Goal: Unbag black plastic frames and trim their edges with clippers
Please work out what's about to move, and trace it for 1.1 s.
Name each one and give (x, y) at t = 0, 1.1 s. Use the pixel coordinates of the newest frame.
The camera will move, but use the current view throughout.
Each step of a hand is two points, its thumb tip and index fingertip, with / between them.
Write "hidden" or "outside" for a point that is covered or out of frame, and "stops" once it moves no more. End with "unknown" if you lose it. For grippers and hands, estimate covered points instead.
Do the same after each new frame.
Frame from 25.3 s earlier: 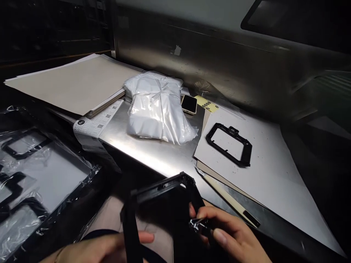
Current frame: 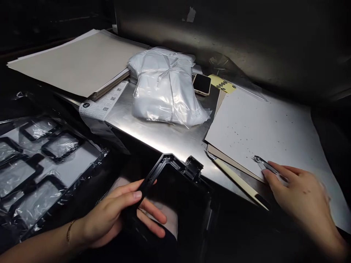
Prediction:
left hand: (145, 190)/(161, 186) (161, 181)/(156, 199)
right hand: (267, 167)/(267, 162) (203, 210)/(195, 212)

